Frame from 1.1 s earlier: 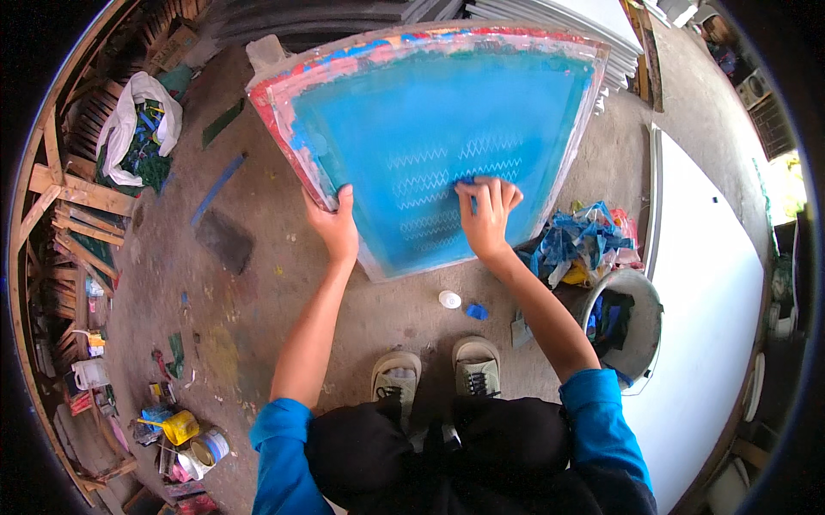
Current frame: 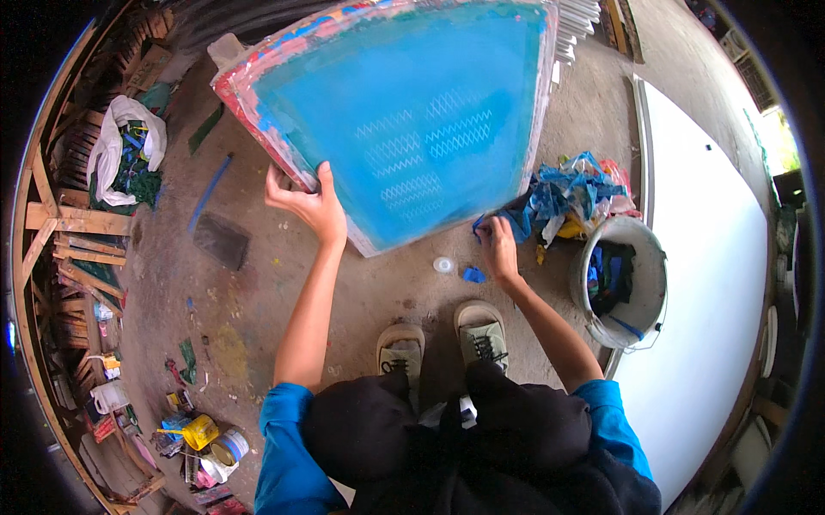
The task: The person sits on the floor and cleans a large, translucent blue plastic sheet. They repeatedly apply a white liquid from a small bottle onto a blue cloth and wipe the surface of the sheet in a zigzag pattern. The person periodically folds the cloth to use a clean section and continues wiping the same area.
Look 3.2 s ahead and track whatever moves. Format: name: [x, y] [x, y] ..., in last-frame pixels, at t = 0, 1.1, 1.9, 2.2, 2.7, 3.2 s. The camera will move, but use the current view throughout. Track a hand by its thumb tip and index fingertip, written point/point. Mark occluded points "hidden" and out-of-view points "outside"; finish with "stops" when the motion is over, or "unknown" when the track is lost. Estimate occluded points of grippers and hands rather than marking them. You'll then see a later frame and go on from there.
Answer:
blue screen-printing frame: [406, 122] [400, 109] stops
small blue wiping cloth: [482, 228] [492, 100] [498, 98] [440, 140] [501, 104] [427, 141]
left hand: [323, 162]/[275, 169] [306, 125]/[255, 121] [320, 126]/[260, 127] [345, 143]/[271, 122] [349, 144]/[274, 120] [351, 144]/[276, 118]
right hand: [481, 230]/[484, 224] [493, 110]/[496, 104] [495, 103]/[498, 99] [455, 137]/[451, 134] [483, 112]/[487, 107] [439, 138]/[438, 138]

